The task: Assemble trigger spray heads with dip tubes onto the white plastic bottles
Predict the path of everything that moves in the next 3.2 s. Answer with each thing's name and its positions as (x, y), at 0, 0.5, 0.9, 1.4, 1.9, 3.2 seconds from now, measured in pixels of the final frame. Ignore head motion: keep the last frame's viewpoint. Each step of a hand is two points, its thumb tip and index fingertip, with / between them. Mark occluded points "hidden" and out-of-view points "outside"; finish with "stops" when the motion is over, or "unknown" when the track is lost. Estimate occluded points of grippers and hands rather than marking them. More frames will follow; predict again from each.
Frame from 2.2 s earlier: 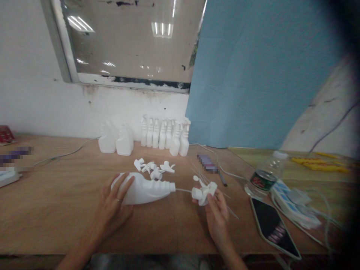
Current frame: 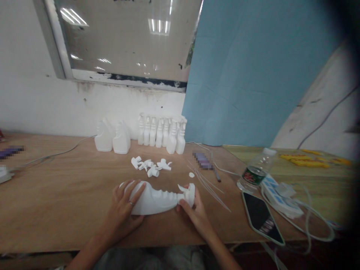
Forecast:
white plastic bottle: (151, 200) (150, 200) (151, 203) (127, 206) (122, 206) (162, 141)
white trigger spray head with dip tube: (189, 195) (188, 194) (187, 197) (175, 204) (173, 209) (163, 116)
left hand: (138, 208)/(145, 185) (138, 208)/(145, 186) (138, 210)/(145, 188) (152, 217)/(160, 197) (153, 217)/(164, 196) (162, 142)/(157, 140)
right hand: (181, 198)/(184, 189) (180, 199)/(181, 191) (180, 196)/(182, 204) (166, 209)/(166, 204) (163, 218)/(163, 201) (195, 194)/(201, 182)

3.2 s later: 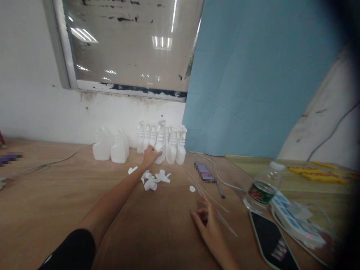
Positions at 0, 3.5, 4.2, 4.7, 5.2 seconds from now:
white trigger spray head with dip tube: (162, 125) (166, 131) stops
white trigger spray head: (150, 184) (150, 184) (155, 185) (155, 187) (154, 191)
left hand: (161, 152)/(155, 149) (143, 172)/(144, 167) (153, 187)/(154, 181) (154, 191)/(156, 182) (152, 194)/(156, 189)

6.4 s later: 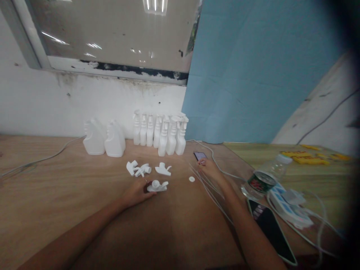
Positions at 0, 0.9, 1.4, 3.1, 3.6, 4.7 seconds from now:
white plastic bottle: (115, 142) (115, 142) (115, 142) (118, 144) (121, 157) (132, 162)
white trigger spray head: (157, 186) (158, 186) (157, 186) (185, 170) (207, 161) (202, 162)
thin translucent dip tube: (214, 177) (179, 164) (163, 166) (150, 163) (179, 154) (181, 157)
left hand: (155, 193)/(155, 184) (157, 192)/(159, 184) (157, 192)/(158, 185) (125, 157)/(108, 147) (119, 168)/(114, 156) (123, 173)/(125, 160)
right hand: (198, 165)/(197, 165) (160, 177)/(159, 180) (158, 180)/(160, 185) (188, 165)/(185, 166) (214, 157)/(210, 159) (208, 157)/(205, 157)

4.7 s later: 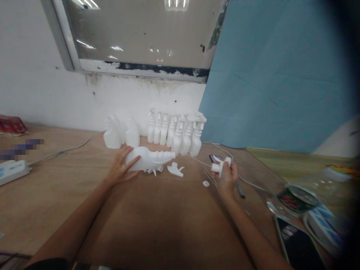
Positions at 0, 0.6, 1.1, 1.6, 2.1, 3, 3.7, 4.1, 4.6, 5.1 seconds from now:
white plastic bottle: (146, 159) (157, 170) (158, 173) (158, 174) (157, 175) (150, 174) (140, 181) (139, 182) (161, 174) (158, 144)
white trigger spray head: (221, 167) (193, 172) (195, 174) (197, 174) (196, 176) (189, 178) (182, 185) (182, 186) (198, 174) (158, 116)
left hand: (137, 168)/(140, 156) (145, 179)/(153, 168) (146, 181)/(155, 170) (146, 183)/(154, 169) (146, 184)/(154, 170) (154, 186)/(164, 172) (156, 192)/(172, 175) (157, 193)/(169, 179) (152, 179)/(157, 165) (156, 146)/(149, 143)
right hand: (228, 161)/(225, 162) (196, 169)/(192, 166) (187, 176)/(192, 171) (188, 177)/(193, 169) (186, 179)/(190, 171) (180, 178)/(182, 175) (172, 190)/(176, 183) (172, 190)/(175, 184) (189, 177)/(191, 168) (209, 173)/(208, 178)

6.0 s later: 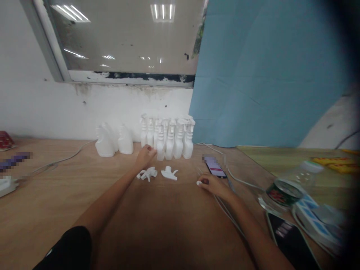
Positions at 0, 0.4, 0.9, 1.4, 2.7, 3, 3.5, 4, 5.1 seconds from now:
white trigger spray head: (141, 175) (134, 169) (128, 168) (143, 181) (152, 192) (152, 191) (152, 192) (152, 191) (160, 196)
left hand: (156, 151)/(152, 149) (139, 170)/(142, 166) (135, 170)/(133, 165) (154, 188)/(153, 186) (159, 204)/(162, 196) (160, 204)/(162, 196) (160, 203)/(161, 197) (159, 203)/(163, 194) (159, 202)/(161, 193)
right hand: (199, 182)/(199, 184) (199, 178)/(198, 181) (202, 173)/(199, 173) (188, 177)/(184, 176) (164, 203)/(159, 195) (164, 200)/(159, 195) (164, 200)/(158, 195) (164, 201)/(157, 191) (208, 178)/(211, 183)

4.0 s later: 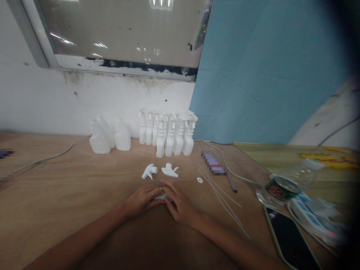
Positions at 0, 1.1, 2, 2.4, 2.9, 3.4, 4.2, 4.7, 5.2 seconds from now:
white trigger spray head: (161, 195) (165, 195) (165, 194) (164, 194) (163, 194) (160, 195) (189, 171) (203, 165) (215, 160)
thin translucent dip tube: hidden hidden (232, 177) (190, 157) (186, 158) (168, 171) (152, 163) (168, 170) (184, 159)
white plastic bottle: (123, 137) (123, 137) (123, 137) (123, 137) (123, 137) (123, 137) (123, 137) (123, 135) (136, 160)
left hand: (162, 202)/(166, 193) (161, 201)/(163, 191) (163, 201)/(165, 189) (164, 202)/(167, 189) (164, 202)/(168, 189) (164, 201)/(165, 194) (142, 153)/(139, 142) (132, 142)/(116, 135) (135, 169)/(126, 150)
right hand: (167, 200)/(160, 190) (209, 175)/(212, 180) (212, 161)/(211, 155) (165, 183)/(170, 186) (163, 183)/(167, 188) (159, 188)/(164, 193) (192, 173)/(193, 168) (206, 163)/(205, 163) (219, 159)/(218, 159)

